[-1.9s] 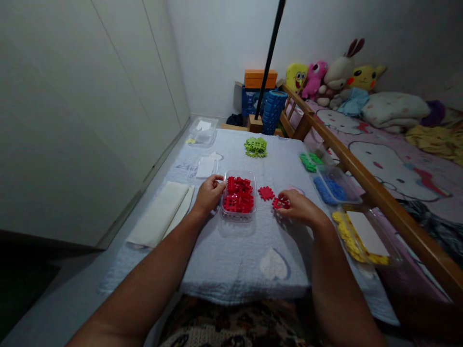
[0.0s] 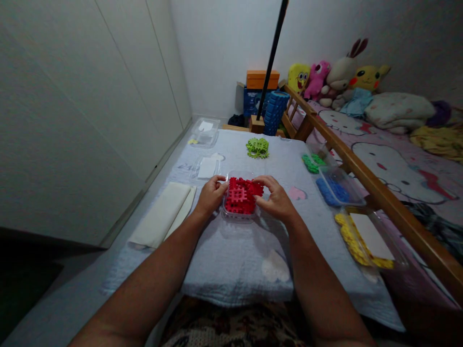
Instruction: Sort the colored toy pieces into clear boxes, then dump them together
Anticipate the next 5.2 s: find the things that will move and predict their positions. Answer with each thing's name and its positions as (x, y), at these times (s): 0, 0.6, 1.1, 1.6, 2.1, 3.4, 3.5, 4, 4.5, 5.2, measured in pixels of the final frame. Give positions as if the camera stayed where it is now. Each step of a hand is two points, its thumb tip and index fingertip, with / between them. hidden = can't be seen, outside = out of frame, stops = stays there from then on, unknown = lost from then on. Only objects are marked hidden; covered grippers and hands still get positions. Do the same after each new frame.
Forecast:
red round gear piece: (255, 189) (246, 194) (245, 193) (245, 191) hidden hidden hidden hidden hidden hidden
clear lid with white label: (208, 168) (208, 168) (208, 168) (208, 168) (208, 168) (210, 164) (210, 160) (212, 149) (245, 166) (241, 181)
left hand: (230, 183)/(227, 182) (230, 183)/(227, 182) (229, 183)/(227, 182) (230, 183)/(228, 181) (217, 182)/(218, 178) (211, 175)/(213, 176) (210, 174)/(213, 176) (195, 163)/(195, 168) (227, 176)/(224, 180) (230, 189)/(219, 198)
right hand: (257, 197)/(250, 185) (251, 197)/(241, 190) (244, 197)/(244, 197) (243, 194)/(240, 193) (254, 186)/(251, 185) (263, 186)/(260, 187) (263, 186)/(260, 186) (264, 183)/(262, 182) (256, 184)/(262, 171) (258, 197)/(254, 182)

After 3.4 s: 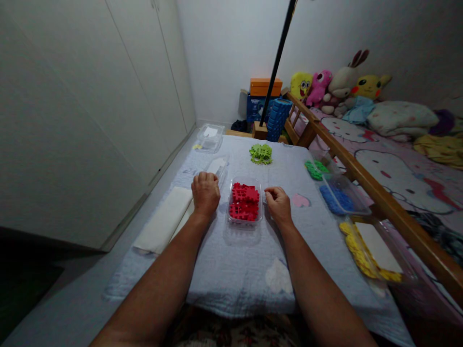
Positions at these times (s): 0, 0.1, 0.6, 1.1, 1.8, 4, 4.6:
clear box of red pieces: (245, 202) (245, 202) (245, 202) (245, 202) (245, 205) (252, 192) (252, 189)
clear lid with white label: (215, 171) (216, 166) (219, 157) (250, 173) (246, 188) (252, 184) (253, 181)
left hand: (216, 181)/(218, 182) (215, 180)/(218, 181) (201, 169)/(201, 174) (232, 182)/(229, 186) (235, 195)/(224, 204) (241, 190)/(238, 188) (245, 189)/(239, 187)
right hand: (267, 193)/(264, 193) (267, 193)/(264, 193) (268, 190)/(266, 189) (260, 191)/(266, 178) (262, 203)/(258, 189) (265, 188)/(264, 187) (265, 186)/(264, 186)

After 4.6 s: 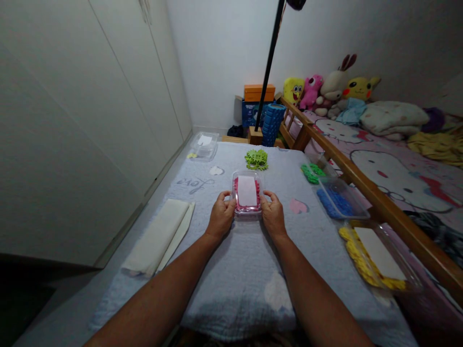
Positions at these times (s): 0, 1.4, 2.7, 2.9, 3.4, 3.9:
clear box of red pieces: (247, 199) (275, 191) (284, 162) (285, 160) (286, 154) (288, 152)
clear lid with white label: (247, 191) (277, 184) (285, 156) (285, 156) (287, 150) (289, 149)
left hand: (239, 198)/(234, 196) (237, 211)/(240, 208) (242, 190)/(246, 189) stops
right hand: (260, 195)/(260, 193) (285, 193)/(287, 187) (283, 171)/(279, 166) (279, 170)/(274, 167) (281, 163)/(278, 161) (283, 163)/(279, 159)

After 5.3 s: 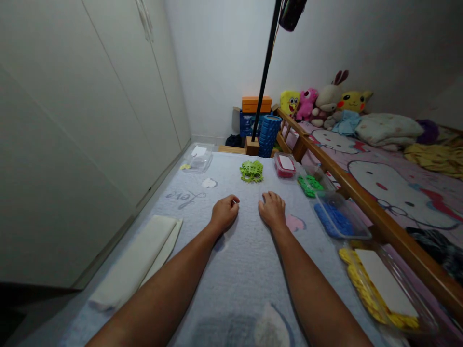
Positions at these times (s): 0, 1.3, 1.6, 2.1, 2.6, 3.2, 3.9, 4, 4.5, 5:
clear lid with white label: (199, 151) (208, 167) (226, 187) (228, 205) (199, 215) (201, 216) (201, 216) (201, 216) (198, 203) (192, 193)
clear square plastic box: (198, 161) (209, 172) (209, 179) (209, 179) (209, 179) (211, 177) (242, 200) (242, 201) (239, 201) (227, 202)
left hand: (235, 206)/(239, 204) (208, 190)/(215, 182) (227, 218)/(235, 208) (226, 244)/(237, 231) (200, 250)/(204, 248) (211, 187)/(216, 183) (233, 223)/(240, 208) (225, 223)/(227, 205) (214, 214)/(214, 207) (213, 198)/(211, 192)
right hand: (261, 202)/(262, 195) (262, 202)/(262, 196) (262, 202)/(261, 196) (262, 201)/(262, 197) (262, 201)/(262, 197) (262, 201)/(262, 197) (267, 194)/(263, 191) (264, 195)/(262, 191) (256, 199)/(256, 194) (245, 204)/(242, 197)

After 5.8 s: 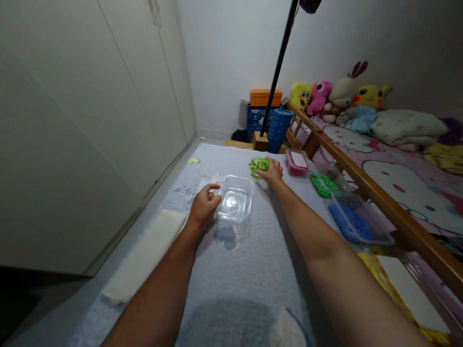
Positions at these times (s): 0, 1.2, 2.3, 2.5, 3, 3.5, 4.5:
clear square plastic box: (234, 199) (233, 196) (233, 196) (232, 196) (233, 197) (236, 198) (235, 211)
pile of lime green pieces: (260, 168) (262, 202) (262, 198) (261, 200) (262, 199) (266, 208) (269, 215)
left hand: (220, 197)/(220, 190) (217, 196)/(218, 191) (218, 196)/(220, 193) (219, 196)/(220, 193) (218, 196)/(220, 193) (222, 198)/(224, 193) (218, 209)/(221, 200)
right hand: (257, 171)/(265, 158) (260, 187)/(259, 184) (257, 185)/(255, 184) (259, 175)/(259, 176) (251, 177)/(253, 168) (260, 196)/(258, 189) (274, 219)/(277, 203)

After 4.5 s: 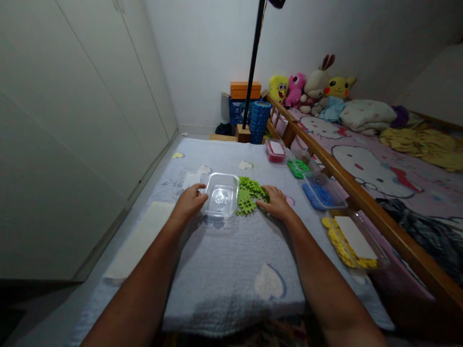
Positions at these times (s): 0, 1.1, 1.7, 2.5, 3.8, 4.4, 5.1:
lime green square piece: hidden (264, 197) (232, 211) stops
lime green toy piece: hidden hidden hidden (270, 201) (245, 198) (235, 205) (234, 210)
left hand: (205, 196)/(208, 188) (215, 203)/(212, 189) (216, 198)/(212, 190) stops
right hand: (257, 200)/(260, 187) (260, 190)/(255, 190) (236, 207)/(233, 207) (274, 197)/(270, 193) (248, 194)/(248, 192) (232, 202)/(230, 200) (271, 202)/(270, 200)

